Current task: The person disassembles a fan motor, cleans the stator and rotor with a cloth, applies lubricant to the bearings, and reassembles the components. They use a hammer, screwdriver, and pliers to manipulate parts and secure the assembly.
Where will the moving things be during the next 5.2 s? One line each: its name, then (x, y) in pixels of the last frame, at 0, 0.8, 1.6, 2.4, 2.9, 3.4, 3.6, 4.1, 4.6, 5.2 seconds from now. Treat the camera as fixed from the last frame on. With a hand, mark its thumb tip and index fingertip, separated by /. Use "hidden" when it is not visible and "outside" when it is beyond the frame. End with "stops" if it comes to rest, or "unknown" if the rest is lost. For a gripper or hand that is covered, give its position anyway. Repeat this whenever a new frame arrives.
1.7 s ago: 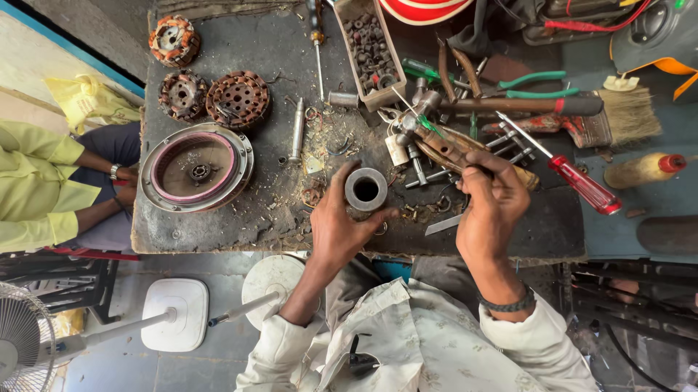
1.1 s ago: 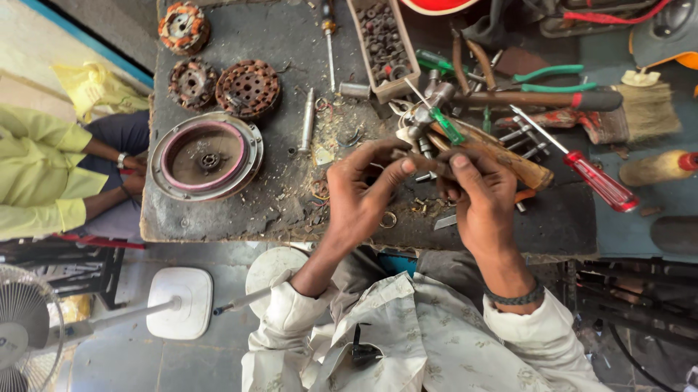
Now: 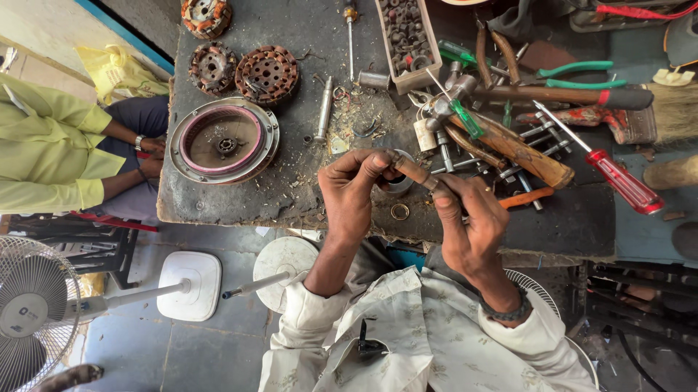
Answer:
metal motor shaft: (418, 174) (414, 181) (432, 186) (430, 183) (431, 180) (429, 180) (431, 179) (429, 167) (434, 185) (434, 185)
dark grey cloth: (521, 17) (521, 17) (521, 17) (521, 17) (521, 17) (521, 17) (521, 17) outside (590, 29) (427, 102)
left hand: (383, 157)/(391, 157) (387, 157)/(391, 148) (263, 130)/(267, 130) unknown
right hand: (439, 195)/(443, 178) (426, 196)/(437, 179) (431, 187)/(438, 172) (425, 187)/(435, 162) (429, 183)/(439, 164) (430, 184)/(442, 164) (431, 183)/(443, 163) (433, 179)/(446, 159) (462, 108)/(492, 77) (439, 111)/(433, 74)

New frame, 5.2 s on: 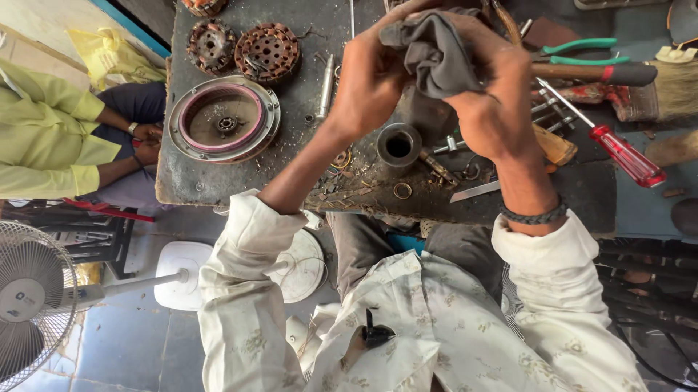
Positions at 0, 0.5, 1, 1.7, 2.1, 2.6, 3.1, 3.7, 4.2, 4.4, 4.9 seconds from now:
dark grey cloth: (434, 57) (529, 46) (540, 69) stops
newspaper wrapping: hidden hidden outside (397, 84) (351, 131) (357, 138) (366, 154) (339, 171) (358, 184) (347, 165) (308, 145)
left hand: (402, 68)/(421, 25) (251, 6)/outside outside (361, 101)/(356, 60) (291, 130)/(349, 100) (301, 149)/(346, 119) (306, 149)/(363, 116) (291, 170)/(340, 118) (294, 170)/(337, 120) (288, 170)/(330, 121) (302, 173)/(338, 126)
right hand: (444, 77)/(437, 38) (474, 122)/(493, 81) (440, 164)/(444, 157) (429, 109)/(437, 71) (371, 196)/(371, 121) (387, 166)/(397, 150) (374, 210)/(387, 166) (338, 268)/(323, 243) (368, 227)/(366, 116) (390, 187)/(394, 134) (370, 197)/(398, 83)

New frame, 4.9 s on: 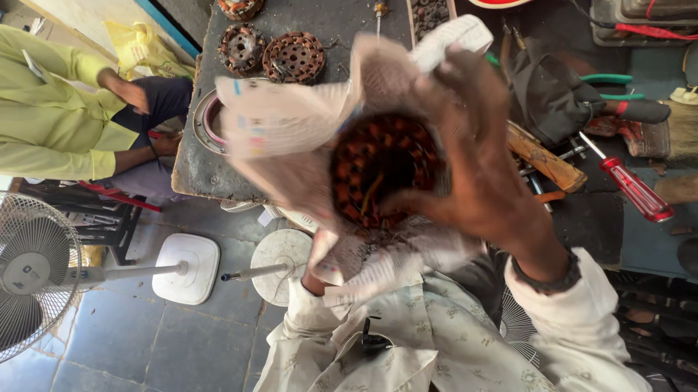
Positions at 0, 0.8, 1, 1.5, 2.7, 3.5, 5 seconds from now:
metal motor shaft: (450, 179) (450, 179) (450, 179) (450, 179) (450, 179) (450, 179) (424, 130)
newspaper wrapping: (338, 142) (407, 150) (410, 144) (295, 80) (322, 96) stops
copper-wound stator with lead wires: (386, 171) (389, 202) (407, 183) (461, 129) (464, 116) (368, 117) (393, 117)
left hand: (320, 173)/(357, 133) (351, 156)/(348, 95) (355, 164)/(343, 113) (255, 81)/(225, 62) (418, 190)/(420, 159) (374, 174)/(352, 61) (366, 164)/(372, 56)
right hand: (384, 200)/(426, 94) (358, 211)/(370, 133) (354, 208)/(375, 127) (540, 121)/(449, 88) (562, 98)/(451, 82) (444, 171)/(451, 149) (454, 147)/(467, 129)

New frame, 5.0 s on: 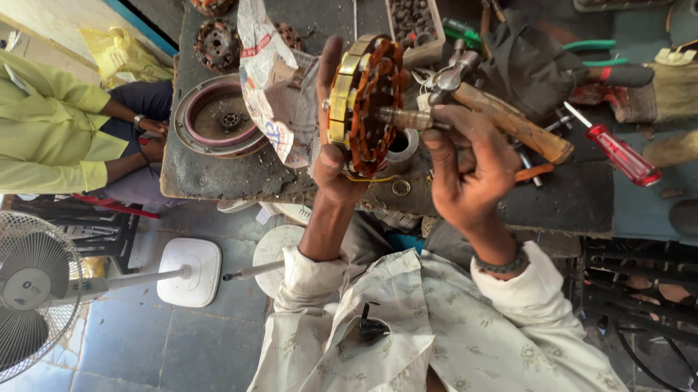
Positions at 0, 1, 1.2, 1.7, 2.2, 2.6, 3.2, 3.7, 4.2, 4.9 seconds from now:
metal motor shaft: (401, 118) (375, 142) (368, 148) (355, 138) (377, 151) (381, 148) (365, 156) (360, 176) (363, 178) (388, 179)
copper-wound stator with lead wires: (365, 107) (391, 143) (404, 154) (389, 144) (434, 150) (399, 141) (408, 159) (386, 179) (385, 180) (371, 169)
left hand: (339, 157)/(341, 44) (370, 231)/(391, 79) (375, 239)/(400, 96) (369, 236)/(388, 91) (435, 238)/(421, 103) (404, 232)/(384, 93) (397, 238)/(397, 108) (374, 257)/(383, 131) (369, 259)/(383, 129) (350, 241)/(370, 121)
right hand: (432, 132)/(444, 113) (424, 170)/(428, 142) (413, 170)/(422, 147) (418, 164)/(424, 147) (442, 163)/(438, 161) (454, 159)/(448, 147) (432, 171)/(427, 161) (424, 192)/(427, 172) (423, 195)/(425, 179) (414, 197)/(417, 178)

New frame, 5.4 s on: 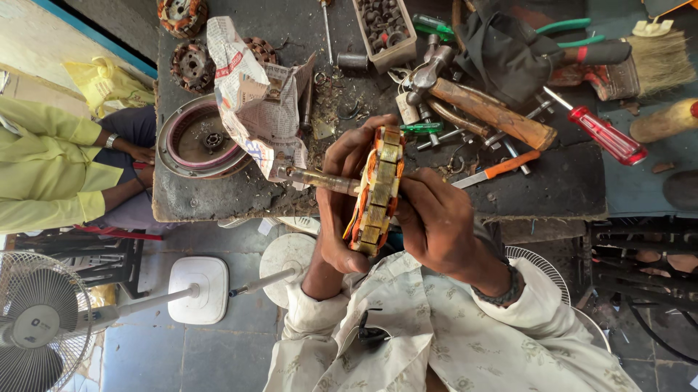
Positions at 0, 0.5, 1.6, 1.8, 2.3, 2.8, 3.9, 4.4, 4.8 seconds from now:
metal motor shaft: (340, 184) (345, 182) (339, 167) (351, 171) (384, 182) (424, 173) (432, 186) (509, 210) (527, 221)
copper-wound stator with lead wires: (376, 191) (379, 189) (372, 175) (355, 161) (369, 165) (344, 146) (344, 160) (340, 154) (351, 157)
left hand: (363, 268)/(362, 131) (364, 264)/(350, 122) (341, 233)/(353, 109) (284, 193)/(358, 112) (291, 193)/(369, 106) (265, 164)/(340, 105) (274, 181)/(339, 111) (273, 182)/(337, 113) (283, 187)/(352, 121)
right hand: (394, 194)/(397, 183) (395, 198)/(389, 187) (396, 189)/(402, 186) (413, 184)/(417, 181) (377, 187)/(387, 167) (469, 195)/(492, 177) (478, 200)/(496, 185) (492, 213)/(526, 200) (502, 231)/(519, 215)

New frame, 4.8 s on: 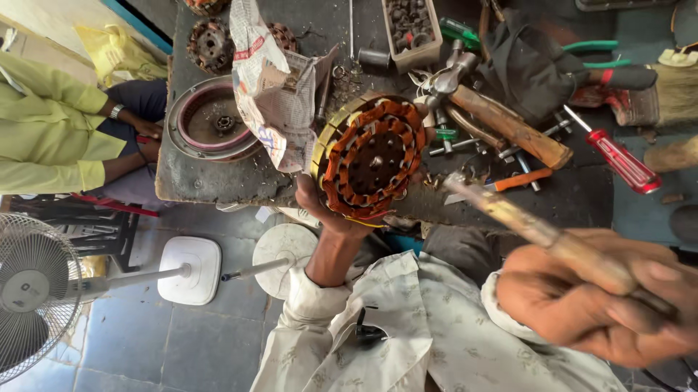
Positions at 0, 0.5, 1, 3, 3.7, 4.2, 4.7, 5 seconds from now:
metal motor shaft: (551, 240) (451, 215) (511, 229) hidden (478, 139) (454, 145) stops
copper-wound stator with lead wires: (371, 157) (386, 160) (379, 156) (454, 140) (415, 49) (402, 39) (403, 47) (424, 54)
left hand: (300, 181)/(374, 120) (307, 179)/(392, 104) (307, 171)/(374, 114) (486, 188)/(414, 87) (352, 52)/outside (338, 22)/outside (341, 39)/outside (389, 117)/outside
right hand: (523, 247)/(544, 233) (507, 257)/(543, 248) (512, 253)/(523, 239) (484, 136)/(480, 116) (467, 167)/(484, 162) (461, 171)/(470, 164) stops

